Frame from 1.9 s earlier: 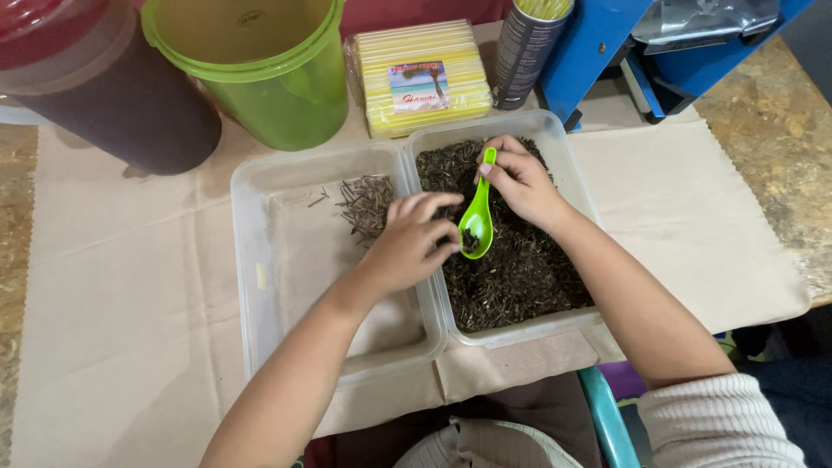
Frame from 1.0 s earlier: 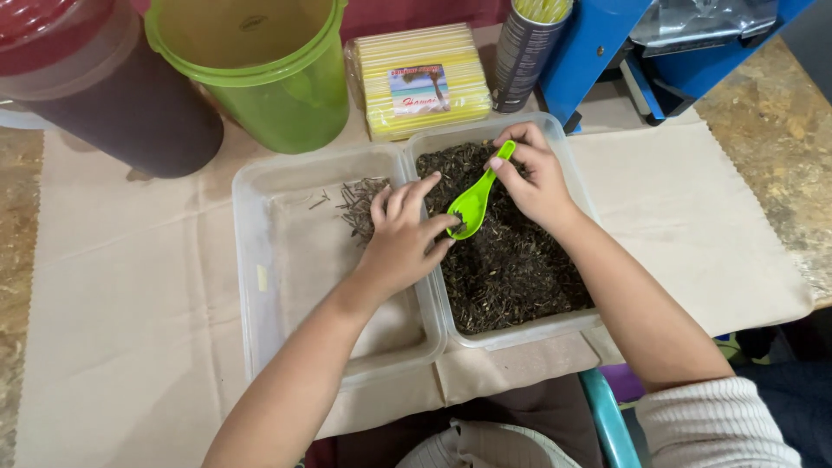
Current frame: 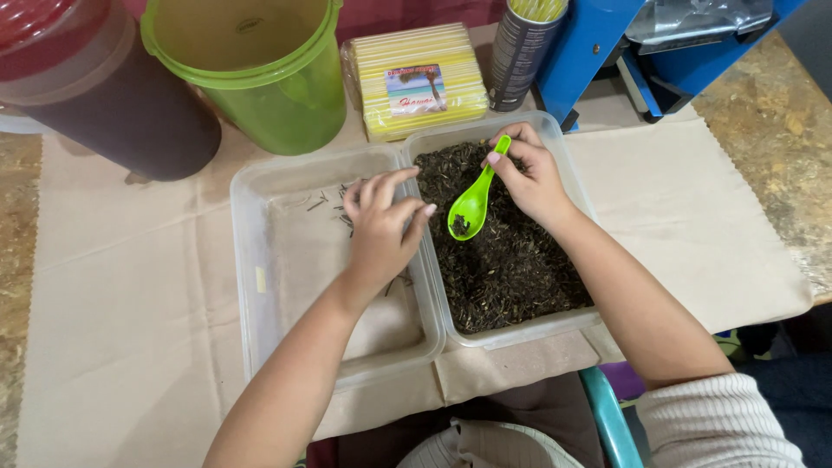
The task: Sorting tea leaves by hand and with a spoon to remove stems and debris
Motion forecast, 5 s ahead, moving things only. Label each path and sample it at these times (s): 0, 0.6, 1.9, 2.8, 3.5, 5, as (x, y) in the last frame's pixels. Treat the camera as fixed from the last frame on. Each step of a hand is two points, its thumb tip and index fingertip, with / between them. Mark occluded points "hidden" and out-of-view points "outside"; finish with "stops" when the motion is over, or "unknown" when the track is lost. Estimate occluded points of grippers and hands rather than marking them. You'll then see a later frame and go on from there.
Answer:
green plastic spoon: (476, 195) (473, 196) (479, 172) (491, 193) (491, 182) (501, 162)
left hand: (432, 207)/(426, 215) (434, 229)/(439, 215) (392, 196)/(390, 189) (431, 217)/(417, 183) (434, 217)/(422, 191) (430, 220)/(427, 198)
right hand: (491, 155)/(486, 164) (488, 155)/(484, 162) (488, 158)/(485, 151) (491, 189)/(495, 185) (490, 172)/(489, 170) (506, 160)/(510, 154)

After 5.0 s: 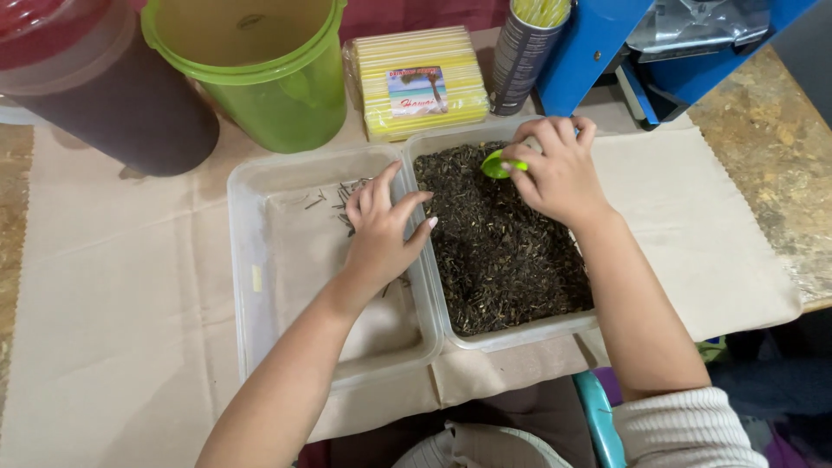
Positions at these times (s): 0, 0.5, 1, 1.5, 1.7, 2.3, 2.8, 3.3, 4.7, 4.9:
green plastic spoon: (502, 165) (511, 175) (516, 177) (491, 192) (485, 190) (474, 203) (472, 206) (474, 205) (516, 181) (509, 183)
left hand: (431, 221)/(428, 199) (431, 222)/(429, 199) (432, 222)/(429, 201) (433, 224)/(431, 202) (440, 227)/(442, 207) (446, 231)/(441, 225) (449, 231)/(436, 237) (443, 232)/(436, 234) (407, 212)/(401, 202) (409, 210)/(403, 200)
right hand: (507, 163)/(511, 157) (514, 163)/(518, 160) (518, 164)/(526, 160) (491, 177)/(493, 178) (488, 169)/(487, 173) (476, 185)/(470, 187) (473, 191)/(466, 194) (475, 190)/(467, 192) (514, 162)/(526, 164) (509, 167)/(521, 167)

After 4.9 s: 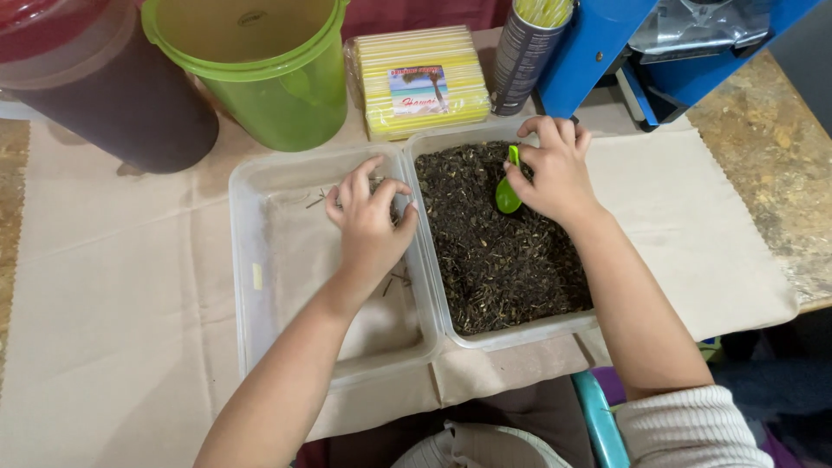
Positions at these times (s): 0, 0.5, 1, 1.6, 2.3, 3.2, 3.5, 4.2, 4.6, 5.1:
green plastic spoon: (510, 183) (506, 189) (492, 190) (479, 203) (473, 193) (525, 146) (524, 161) (501, 203) (516, 169) (491, 177)
left hand: (411, 210)/(405, 199) (419, 213)/(414, 201) (432, 223)/(437, 210) (461, 252)/(461, 238) (431, 210)/(433, 208) (422, 216)/(420, 195) (430, 222)/(421, 197) stops
right hand: (510, 167)/(522, 167) (504, 172)/(514, 171) (498, 166)/(497, 167) (482, 174)/(480, 180) (481, 174)/(475, 169) (531, 147)/(536, 148) (526, 170)/(535, 171) (492, 182)/(498, 181) (519, 144)/(532, 148) (499, 155)/(501, 155)

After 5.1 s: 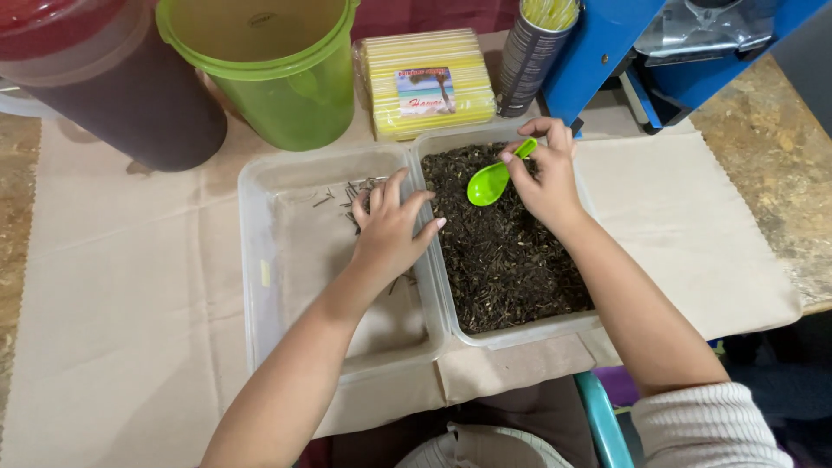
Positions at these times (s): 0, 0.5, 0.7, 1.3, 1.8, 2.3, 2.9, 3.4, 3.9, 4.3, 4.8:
green plastic spoon: (497, 177) (497, 177) (497, 177) (494, 175) (502, 158) (483, 187) (479, 188) (488, 188) (494, 180) (497, 169) (482, 205)
left hand: (439, 221)/(429, 197) (438, 220)/(430, 199) (438, 222)/(430, 199) (439, 222)/(444, 204) (446, 225)/(446, 202) (444, 227)/(444, 204) (439, 220)/(439, 201) (452, 231)/(459, 217) (452, 223)/(450, 224) (394, 220)/(387, 214) (437, 222)/(429, 199)
right hand: (505, 155)/(507, 155) (502, 159)/(516, 166) (507, 157)/(524, 163) (508, 151)/(513, 161) (502, 165)/(504, 151) (487, 167)/(500, 173) (488, 168)/(500, 178) (496, 159)/(493, 170) (505, 152)/(501, 159) (497, 167)/(501, 156) (481, 190)/(492, 190)

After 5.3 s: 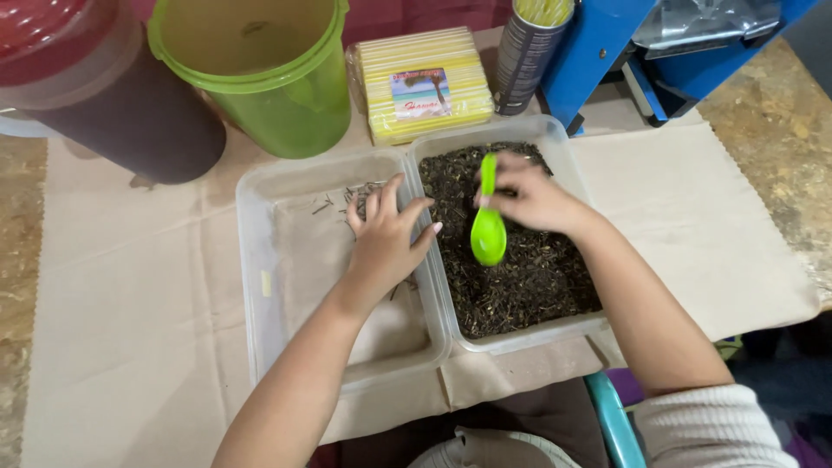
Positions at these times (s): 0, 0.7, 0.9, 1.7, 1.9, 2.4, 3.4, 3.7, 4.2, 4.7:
green plastic spoon: (489, 217) (499, 180) (498, 197) (519, 236) (484, 290) (539, 239) (453, 163) (467, 157) (472, 183) (479, 190)
right hand: (478, 203)/(480, 207) (499, 178)/(503, 167) (500, 190)/(512, 182) (515, 223)/(529, 218) (484, 279)/(497, 282) (541, 226)/(554, 222) (459, 167)/(455, 155) (475, 157)/(471, 149) (473, 171)/(471, 169) (481, 178)/(483, 174)

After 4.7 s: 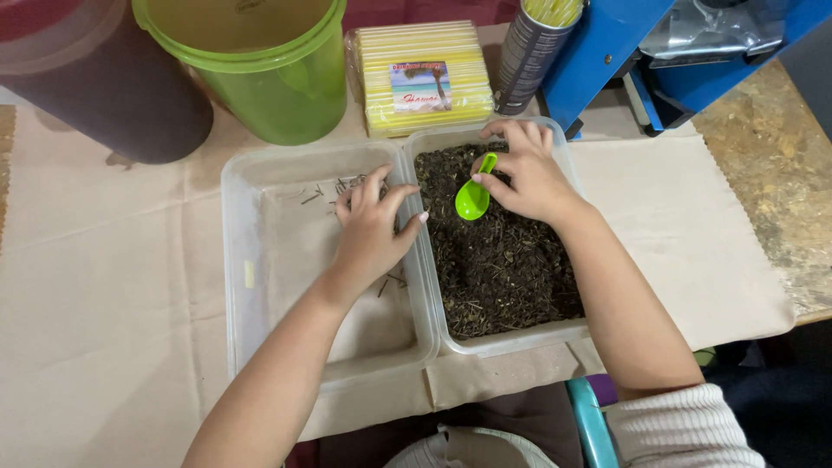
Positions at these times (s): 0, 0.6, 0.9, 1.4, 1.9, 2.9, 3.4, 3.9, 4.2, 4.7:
green plastic spoon: (476, 190) (478, 183) (472, 190) (469, 190) (476, 169) (485, 189) (481, 188) (481, 193) (477, 196) (492, 188)
left hand: (422, 217)/(416, 192) (431, 226)/(436, 204) (445, 239)/(455, 221) (446, 239)/(447, 232) (391, 195)/(380, 183) (409, 204)/(395, 172) (411, 208)/(403, 180) (443, 236)/(439, 205) (436, 227)/(431, 200) (437, 221)/(432, 190)
right hand: (478, 178)/(480, 174) (482, 162)/(487, 165) (474, 169)/(474, 172) (471, 169)/(470, 171) (479, 161)/(478, 156) (480, 182)/(486, 174) (477, 177)/(484, 172) (476, 186)/(482, 180) (476, 192)/(470, 188) (488, 173)/(490, 174)

